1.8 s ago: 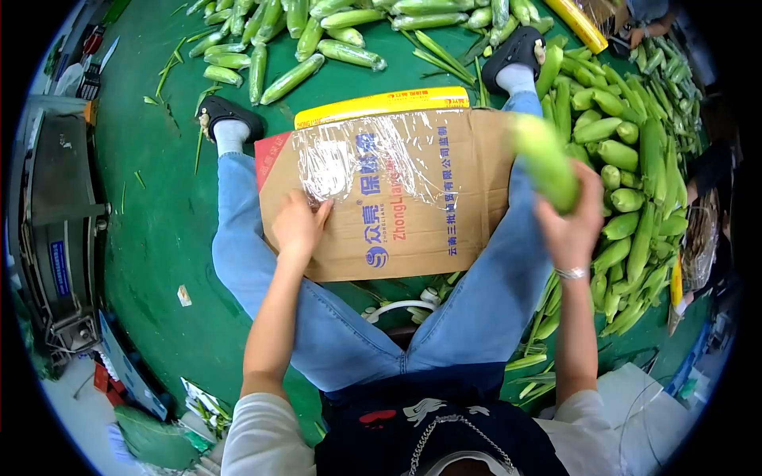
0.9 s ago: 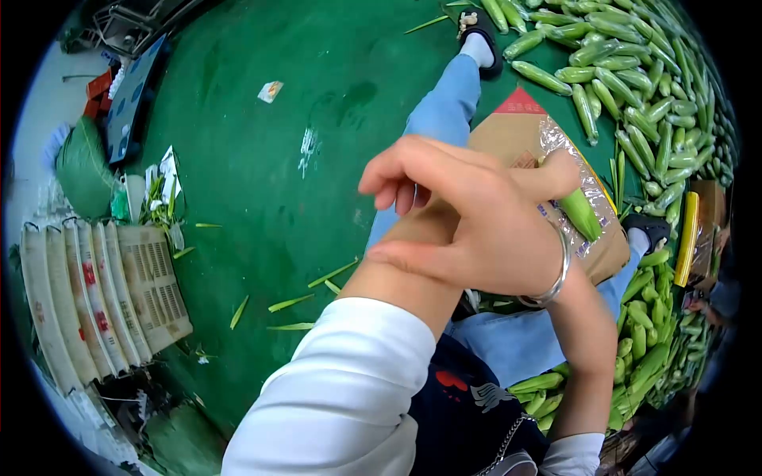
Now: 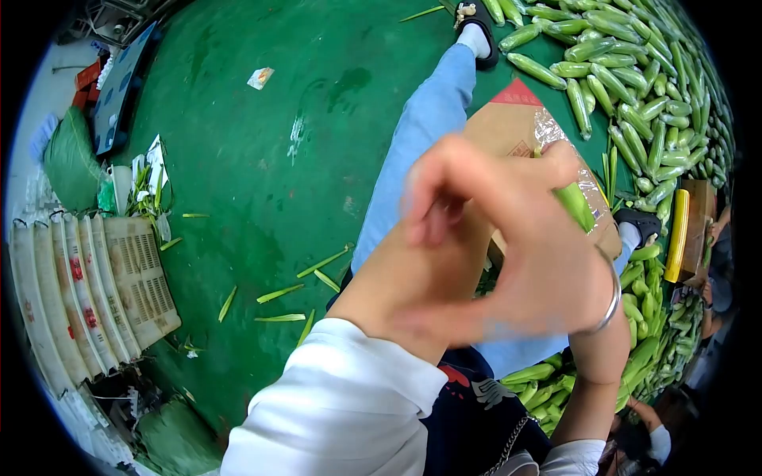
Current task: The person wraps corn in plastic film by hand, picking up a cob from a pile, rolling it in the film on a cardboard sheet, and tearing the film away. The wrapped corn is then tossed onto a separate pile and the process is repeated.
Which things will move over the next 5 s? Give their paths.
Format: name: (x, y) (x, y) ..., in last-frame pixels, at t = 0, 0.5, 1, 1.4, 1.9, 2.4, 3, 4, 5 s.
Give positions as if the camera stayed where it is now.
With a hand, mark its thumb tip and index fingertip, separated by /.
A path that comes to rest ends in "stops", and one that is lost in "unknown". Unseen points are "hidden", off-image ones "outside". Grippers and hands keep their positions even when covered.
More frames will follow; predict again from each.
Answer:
light green corn cob: (571, 200) (579, 202) (578, 204) (569, 199) (569, 201) (569, 204) (568, 203) (563, 186) (573, 207)
left hand: (556, 175)/(554, 174) (561, 173)/(561, 173) (560, 174)/(566, 167) (557, 178)/(555, 175) (556, 186)/(554, 181) (566, 192)/(563, 186) (580, 214)/(576, 207) (548, 139)/(551, 151) (560, 206)/(581, 182)
right hand: (409, 305)/(418, 223) (447, 297)/(459, 233) (456, 273)/(471, 215) (373, 382)/(363, 297) (392, 293)/(387, 238) (381, 432)/(353, 376) (375, 442)/(379, 407) (560, 208)/(573, 182) (581, 192)/(587, 189)

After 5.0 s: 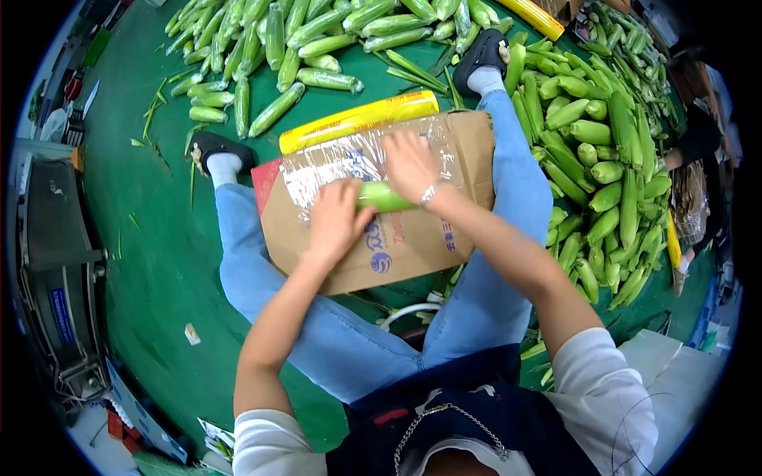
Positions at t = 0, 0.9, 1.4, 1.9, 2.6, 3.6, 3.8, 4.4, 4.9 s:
light green corn cob: (381, 196) (416, 344) (485, 187) outside hidden hidden hidden hidden hidden
dark green corn cob: (620, 125) (620, 125) (620, 125) (619, 113) (365, 210) (391, 211) (404, 227) (498, 375) (570, 342)
left hand: (373, 211)/(356, 177) (417, 351)/(398, 351) (541, 233)/(519, 181) outside (294, 231)/(307, 243) (382, 227)/(362, 189) (404, 241)/(374, 222) (473, 369)/(485, 377) (580, 348)/(577, 334)
right hand: (376, 169)/(381, 151) (435, 277)/(425, 265) (489, 224)/(475, 222) (609, 128)/(623, 131) (391, 220)/(378, 187) (393, 172)/(405, 156) (372, 209)/(365, 194) (550, 325)/(519, 335) (607, 334)/(599, 339)

